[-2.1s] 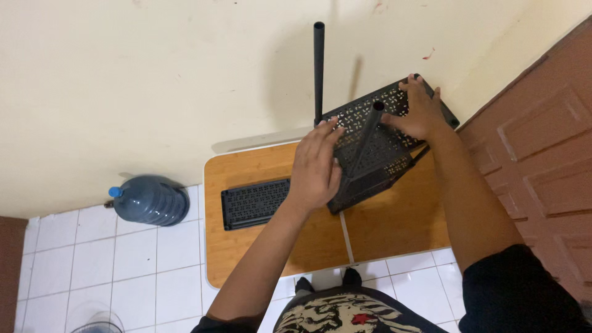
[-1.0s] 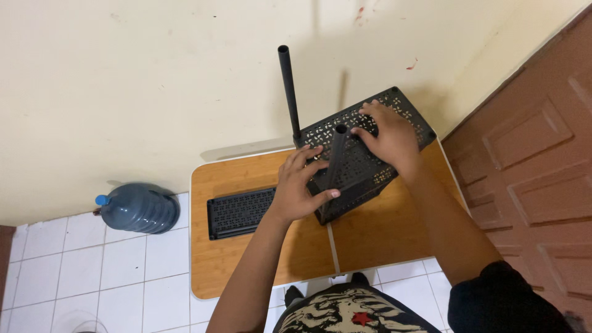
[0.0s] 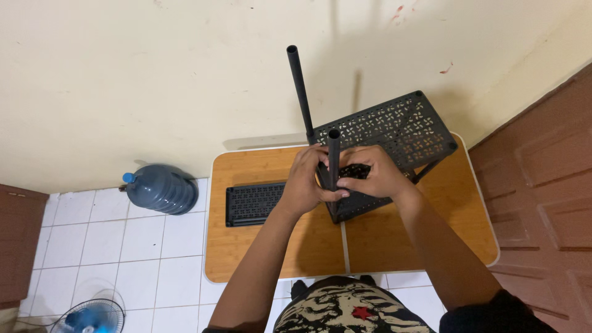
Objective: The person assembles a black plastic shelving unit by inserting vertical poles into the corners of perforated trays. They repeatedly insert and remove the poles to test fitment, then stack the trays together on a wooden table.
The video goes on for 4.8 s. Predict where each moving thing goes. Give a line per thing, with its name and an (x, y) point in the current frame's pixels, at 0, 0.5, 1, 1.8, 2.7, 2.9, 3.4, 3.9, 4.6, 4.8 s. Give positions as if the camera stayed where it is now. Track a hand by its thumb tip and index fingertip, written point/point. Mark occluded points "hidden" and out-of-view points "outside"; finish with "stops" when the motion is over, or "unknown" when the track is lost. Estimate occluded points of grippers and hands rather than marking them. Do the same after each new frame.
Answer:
black plastic pole: (334, 165) (342, 160) (350, 162) stops
left hand: (349, 196)/(327, 164) (344, 190)/(327, 172) (347, 198)/(336, 181) (336, 178)/(345, 155) (339, 183)/(345, 171) (342, 184)/(344, 172) (341, 188)/(351, 176) (343, 191)/(346, 180) (347, 188)/(343, 178) (349, 188)/(340, 178)
right hand: (339, 184)/(336, 170) (334, 197)/(337, 180) (340, 194)/(343, 176) (339, 191)/(336, 166) (342, 193)/(340, 177) (343, 193)/(341, 179) (339, 195)/(346, 180) (339, 198)/(340, 185) (338, 193)/(343, 174) (338, 193)/(340, 176)

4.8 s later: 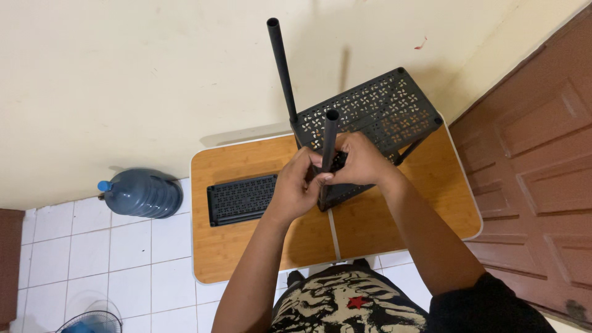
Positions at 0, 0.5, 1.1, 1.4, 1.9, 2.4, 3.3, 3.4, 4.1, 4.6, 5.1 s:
black plastic pole: (329, 145) (328, 144) (325, 139) (324, 139) (326, 139) (323, 140) (323, 139) (323, 140) (322, 138) (318, 136) (315, 138)
left hand: (333, 174)/(323, 165) (331, 175)/(325, 161) (328, 172)/(327, 155) (330, 173)/(324, 156) (333, 174)/(321, 160) (322, 171)/(321, 151) (330, 167)/(317, 161) (329, 169)/(318, 160) (326, 171)/(323, 152) (324, 172)/(318, 153) (320, 168)/(318, 154)

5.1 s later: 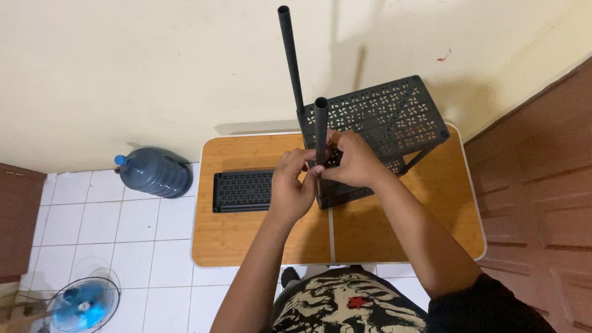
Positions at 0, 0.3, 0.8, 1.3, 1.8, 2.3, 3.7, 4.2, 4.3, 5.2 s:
left hand: (322, 167)/(322, 152) (323, 166)/(319, 154) (327, 167)/(314, 160) (328, 168)/(326, 153) (328, 167)/(319, 152) (326, 169)/(322, 154) (328, 171)/(321, 160) (324, 166)/(322, 154) (326, 167)/(321, 153) (328, 166)/(313, 161)

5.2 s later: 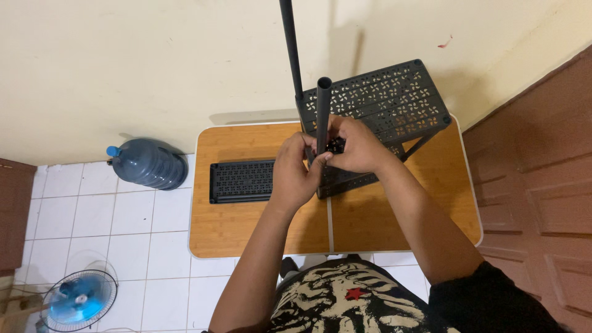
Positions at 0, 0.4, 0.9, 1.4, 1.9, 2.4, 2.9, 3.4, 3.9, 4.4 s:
left hand: (330, 154)/(315, 149) (326, 154)/(328, 135) (330, 153)/(325, 140) (324, 155)/(323, 139) (324, 152)/(327, 132) (329, 154)/(329, 139) (329, 151)/(323, 138) (327, 151)/(325, 139) (330, 149)/(324, 141) (332, 149)/(320, 144)
right hand: (319, 159)/(319, 143) (320, 160)/(324, 139) (321, 159)/(324, 140) (332, 156)/(319, 140) (324, 161)/(330, 145) (323, 161)/(333, 149) (324, 159)/(326, 146) (324, 157)/(324, 143) stops

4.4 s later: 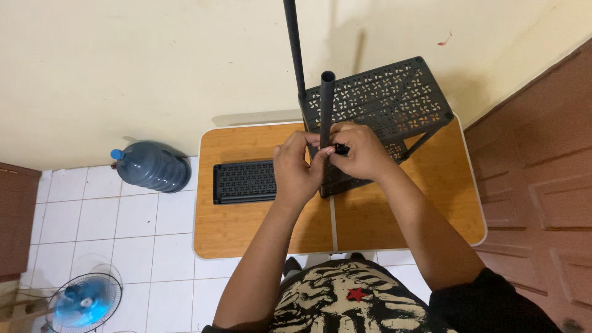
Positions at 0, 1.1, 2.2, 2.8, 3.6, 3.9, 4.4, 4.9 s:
left hand: (332, 149)/(321, 144) (332, 151)/(311, 159) (334, 156)/(322, 144) (332, 154)/(322, 145) (325, 152)/(325, 137) stops

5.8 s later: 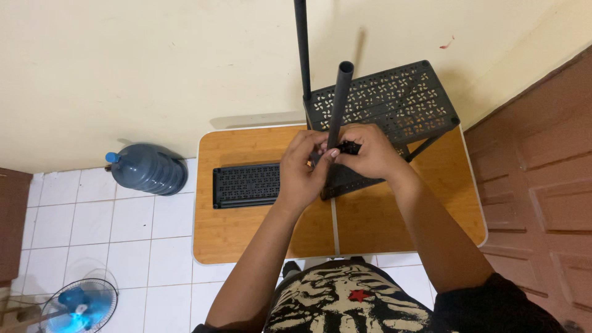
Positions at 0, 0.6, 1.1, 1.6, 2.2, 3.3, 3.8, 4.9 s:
black plastic pole: (339, 108) (342, 103) (299, 113) (286, 131) (296, 127) (258, 136) (261, 144) (236, 151)
left hand: (336, 151)/(331, 136) (338, 149)/(334, 135) (334, 146)/(325, 138) (312, 136)/(305, 127) (270, 135)/(268, 127) (189, 151)/(197, 138) (195, 155)/(195, 157) (163, 161)/(159, 169)
right hand: (329, 157)/(326, 146) (331, 157)/(324, 142) (334, 156)/(329, 143) (344, 139)/(334, 129) (353, 121)/(347, 110) (323, 128)/(331, 121) (324, 138)/(327, 135) (301, 135)/(298, 136)

